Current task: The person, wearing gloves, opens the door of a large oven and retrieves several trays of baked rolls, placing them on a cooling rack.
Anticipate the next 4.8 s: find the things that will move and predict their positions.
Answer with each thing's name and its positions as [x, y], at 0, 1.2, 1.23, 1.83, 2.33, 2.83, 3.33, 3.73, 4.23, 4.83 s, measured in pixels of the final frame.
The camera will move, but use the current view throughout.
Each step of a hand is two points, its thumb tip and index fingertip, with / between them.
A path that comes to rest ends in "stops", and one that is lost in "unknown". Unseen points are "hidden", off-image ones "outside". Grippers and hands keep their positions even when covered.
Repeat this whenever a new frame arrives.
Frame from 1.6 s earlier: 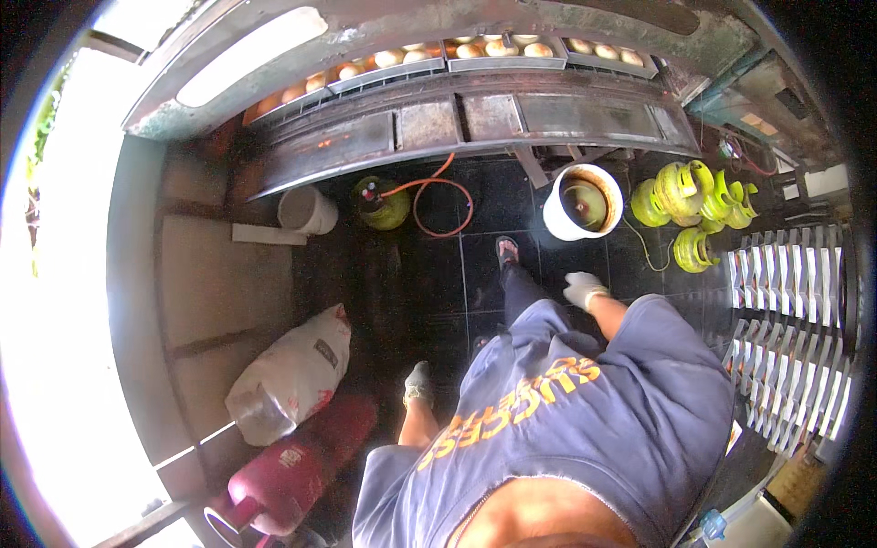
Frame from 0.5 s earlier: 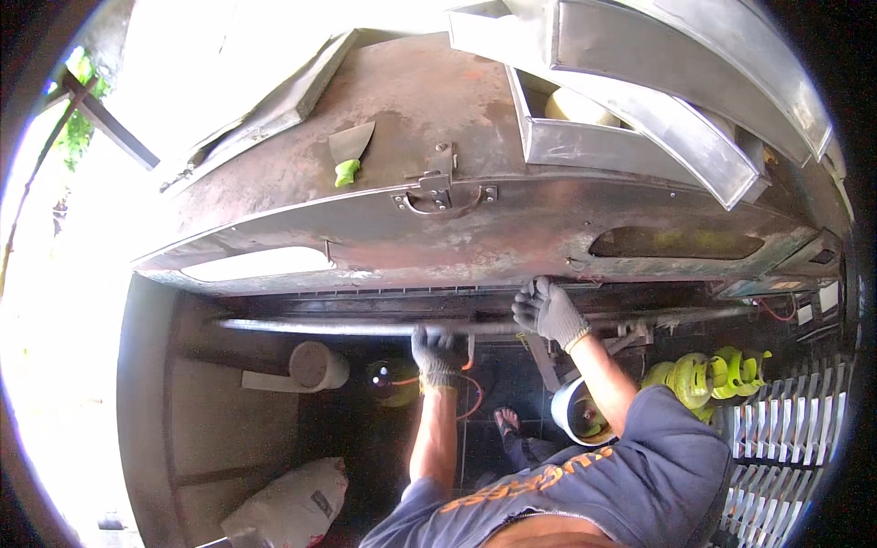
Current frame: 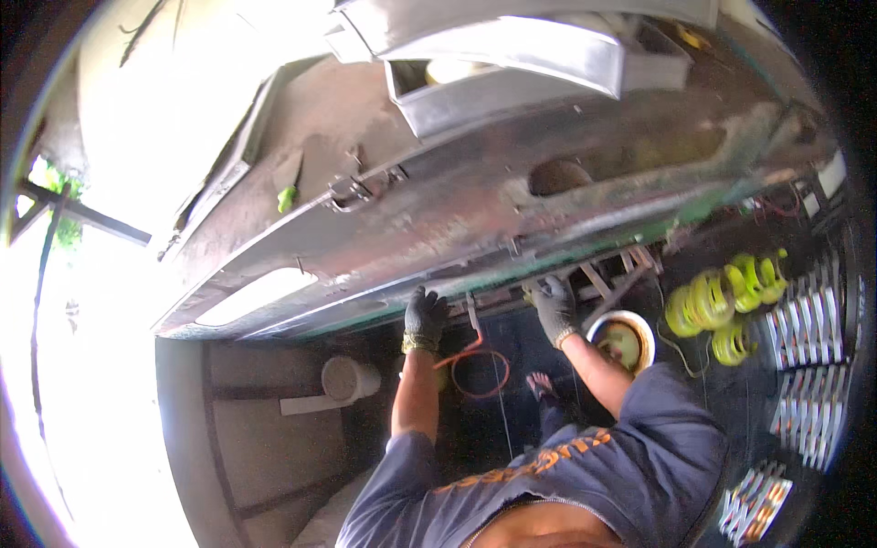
upper oven door with oval windows: [418, 226] [407, 231] [401, 234] [407, 222] [401, 232] [430, 296] [433, 311] [458, 310] stops
lower oven door with green edge: [466, 278] [446, 282] [446, 282] [446, 282] [446, 282] [446, 282] hidden hidden hidden hidden
metal tray of golden rolls: hidden hidden hidden hidden hidden [327, 264] [327, 264] [321, 260] [319, 285] [245, 405]
left hand: [419, 295]/[427, 293] [520, 528]/[512, 530] [527, 531]/[522, 532] [426, 510]/[423, 508] [485, 531]/[483, 535] [440, 526]/[442, 525] [421, 546]/[419, 541] [393, 498]/[394, 496] [309, 434]/[291, 420] [252, 448]/[246, 446]
right hand: [535, 293]/[536, 288] [335, 198]/[325, 181] [333, 199]/[320, 182] [349, 167]/[356, 144] [406, 215]/[369, 180] [495, 322]/[476, 310] [495, 379]/[481, 354] [348, 253]/[353, 235] [360, 306]/[376, 300] [331, 447]/[330, 438]

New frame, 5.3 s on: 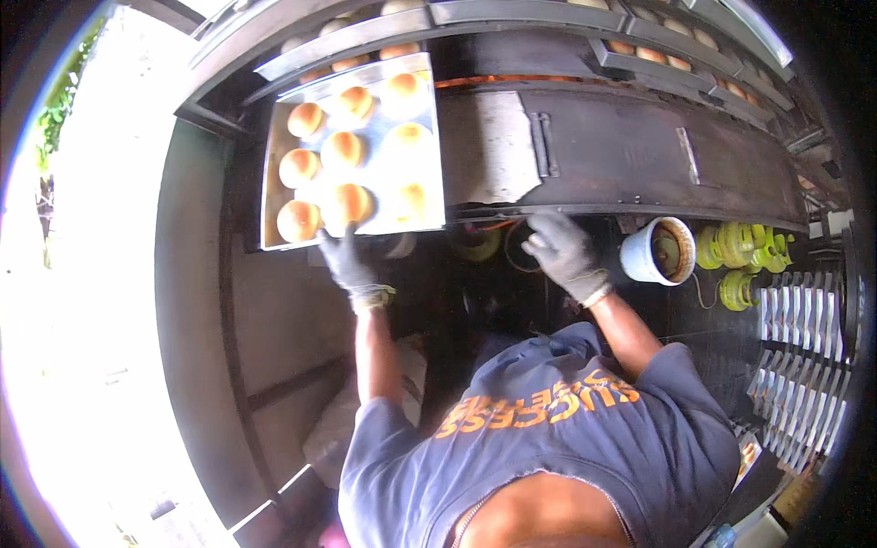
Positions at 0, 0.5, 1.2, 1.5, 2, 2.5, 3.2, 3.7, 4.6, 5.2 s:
metal tray of golden rolls: [348, 151] [350, 144] [350, 144] [350, 144] [350, 144] [350, 144] [350, 144] [350, 144] [409, 155] [754, 189]
metal tray of golden rolls: [740, 99] [740, 99] [750, 108] [771, 130] [778, 166] [780, 163] [659, 171] [539, 51] [563, 51] [563, 51]
left hand: [368, 238]/[347, 218] [394, 239]/[353, 241] [542, 356]/[512, 366] [552, 308]/[524, 310] [609, 327]/[606, 328] [765, 235]/[757, 221] [539, 187]/[522, 155] [477, 240]/[444, 221] [499, 374]/[473, 377] [636, 309]/[619, 282]
right hand: [531, 246]/[534, 223] [677, 229]/[681, 215] [721, 99]/[724, 95] [742, 135]/[741, 134] [723, 271]/[726, 269] [747, 313]/[746, 312] [696, 241]/[700, 223] [535, 83]/[550, 83] [489, 173]/[490, 149] [753, 253]/[763, 250]

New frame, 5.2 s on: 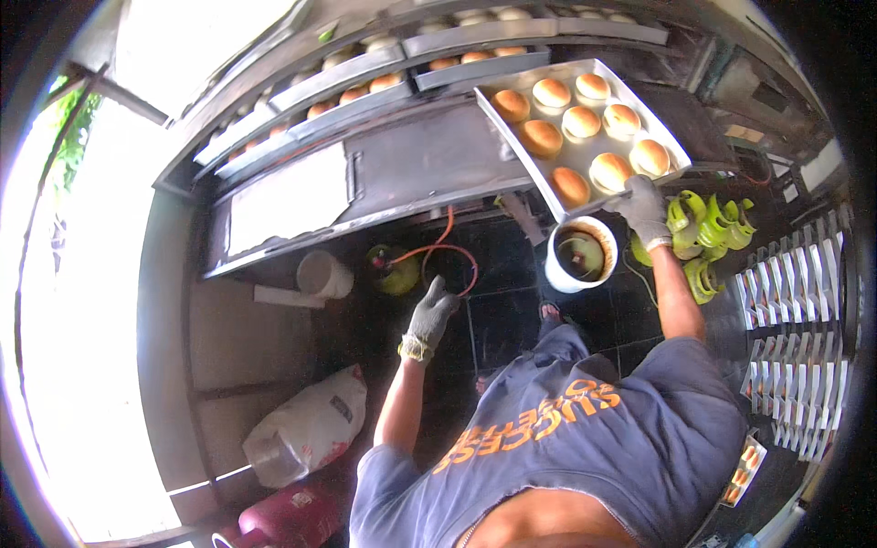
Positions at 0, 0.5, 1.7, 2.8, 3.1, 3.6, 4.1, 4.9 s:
metal tray of golden rolls: [581, 130] [648, 113] [602, 51] [602, 51] [602, 51] [602, 51] hidden hidden
metal tray of golden rolls: [480, 66] hidden [472, 75] [526, 125] [629, 121] [633, 103] stops
left hand: [453, 298]/[442, 277] [591, 123]/[570, 103] [538, 414]/[532, 417] [453, 153]/[447, 155] [572, 129]/[562, 126] [557, 174]/[536, 154] [338, 323]/[329, 318] [326, 430]/[330, 432]
right hand: [612, 203]/[627, 195] [693, 189]/[700, 162] [521, 83]/[510, 58] [578, 194]/[591, 182] [673, 186]/[684, 176] [678, 159]/[684, 159] [396, 219]/[397, 205] [273, 149]/[282, 144]

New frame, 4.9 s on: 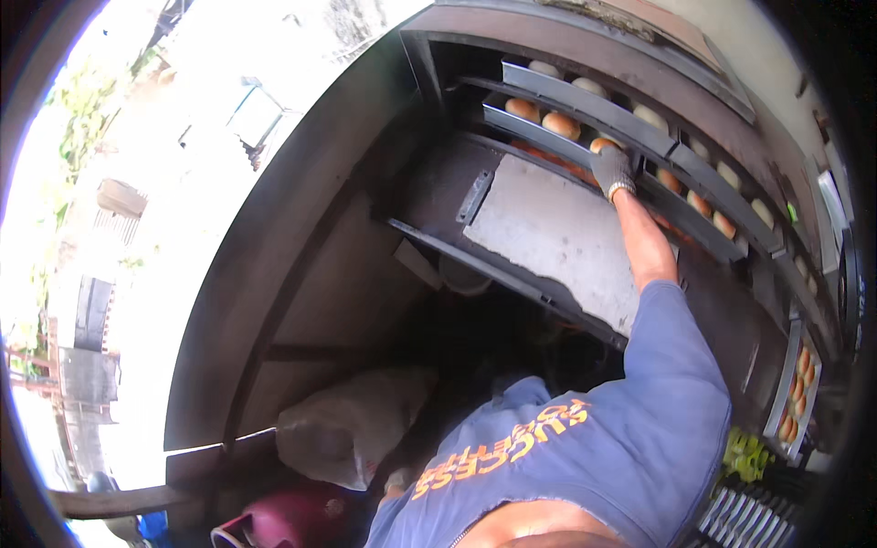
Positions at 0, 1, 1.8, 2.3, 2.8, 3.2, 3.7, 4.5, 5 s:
metal tray of golden rolls: [798, 390] [798, 390] [798, 390] [798, 390] [798, 390] [798, 390] [791, 403] [717, 380] [564, 225]
metal tray of golden rolls: [559, 132] [640, 316] [770, 317] [761, 276] stops
left hand: [400, 450]/[399, 450] [548, 306]/[556, 295] [709, 360]/[701, 325] [571, 418]/[545, 401] [623, 448]/[621, 429] [744, 448]/[753, 419] [773, 445]/[768, 438] [649, 321]/[648, 319] [476, 230]/[470, 204]
right hand: [595, 151]/[600, 152] [634, 402]/[653, 402] [750, 369]/[756, 374] [766, 285]/[771, 281] [706, 463]/[710, 458] [683, 500]/[684, 498] [765, 469]/[777, 458] [717, 445]/[732, 429] [571, 306]/[590, 305]

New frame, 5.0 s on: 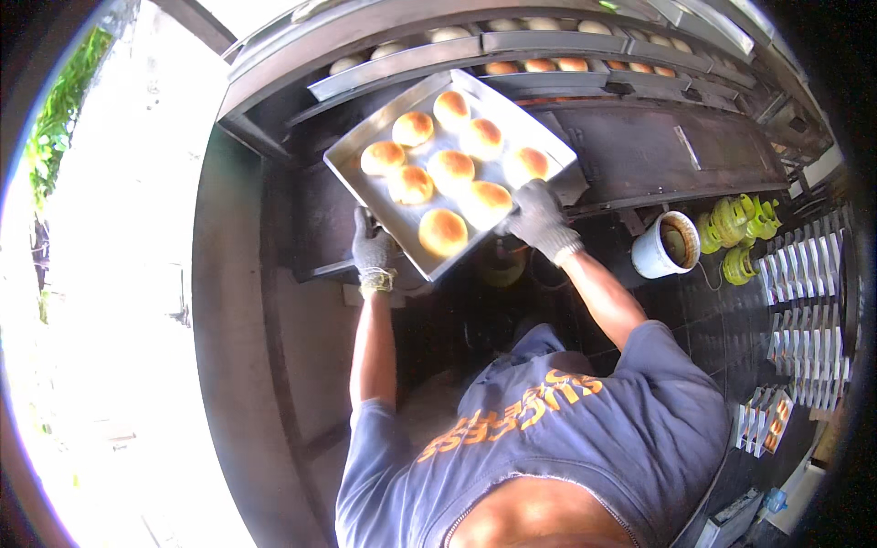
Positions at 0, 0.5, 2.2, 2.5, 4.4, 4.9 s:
upper oven door with oval windows: [610, 151] [610, 151] [655, 146] [649, 90] [610, 84] [610, 84]
lower oven door with green edge: hidden hidden hidden [670, 130] [629, 131] [644, 129]
metal tray of golden rolls: [449, 167] [402, 108] [538, 71] hidden hidden hidden
left hand: [388, 225]/[370, 209] [324, 328]/[297, 322] [620, 192]/[623, 197] [631, 73]/[607, 57] [568, 162]/[562, 158] [592, 146]/[582, 141]
right hand: [505, 223]/[520, 211] [406, 104]/[418, 90] [726, 180]/[713, 184] [712, 85]/[705, 79] [659, 142]/[657, 145] [659, 133]/[663, 136]

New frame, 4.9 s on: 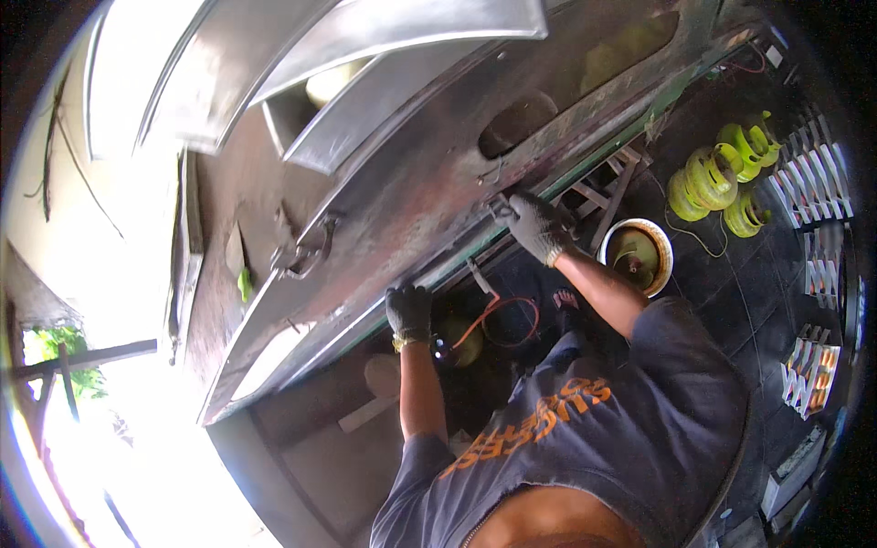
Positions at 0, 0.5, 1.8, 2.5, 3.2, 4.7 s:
lower oven door with green edge: [459, 253] [511, 264] [486, 292] stops
metal tray of pale rolls: hidden hidden hidden [341, 420] [325, 355] [322, 334]
left hand: [425, 288]/[414, 285] [482, 333]/[482, 327] [417, 462]/[416, 459] [360, 429]/[366, 427] [333, 408]/[339, 402] [502, 503]/[500, 498]
right hand: [499, 216]/[511, 211] [636, 340]/[644, 342] [337, 320]/[339, 308] [384, 418]/[386, 407] [358, 348]/[357, 344] [567, 391]/[570, 381]

